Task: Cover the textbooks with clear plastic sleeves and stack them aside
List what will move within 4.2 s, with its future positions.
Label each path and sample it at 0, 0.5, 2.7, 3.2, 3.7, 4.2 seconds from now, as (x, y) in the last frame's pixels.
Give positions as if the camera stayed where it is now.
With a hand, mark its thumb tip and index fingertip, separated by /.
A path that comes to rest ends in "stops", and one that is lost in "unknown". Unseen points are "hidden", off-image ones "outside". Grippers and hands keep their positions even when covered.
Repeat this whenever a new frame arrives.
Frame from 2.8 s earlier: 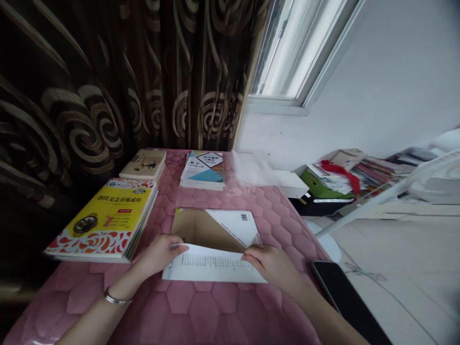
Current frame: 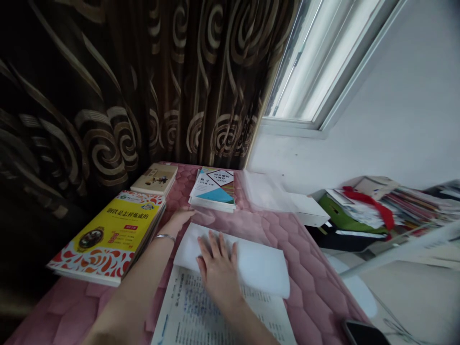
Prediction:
brown and white textbook: (229, 286) (226, 286) (227, 280) (228, 278) stops
clear plastic book sleeve: (229, 226) (220, 217) (226, 219) (226, 212) (224, 206) (223, 209)
left hand: (199, 207)/(195, 211) (187, 219)/(189, 211) (193, 226)/(190, 216) (191, 224)/(186, 214) stops
right hand: (199, 258)/(198, 239) (191, 269)/(193, 243) (264, 233)/(266, 221) (271, 235)/(267, 223) (268, 236)/(271, 223) (264, 237)/(264, 233)

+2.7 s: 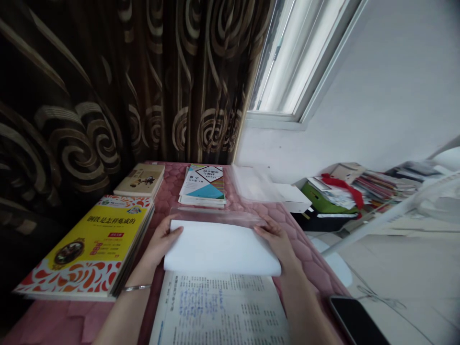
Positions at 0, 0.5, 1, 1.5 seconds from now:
clear plastic book sleeve: (217, 217) (217, 209) (214, 203) (213, 207)
right hand: (255, 227)/(256, 215) (261, 228)/(256, 217) (259, 229)/(261, 216) (255, 230)/(255, 226)

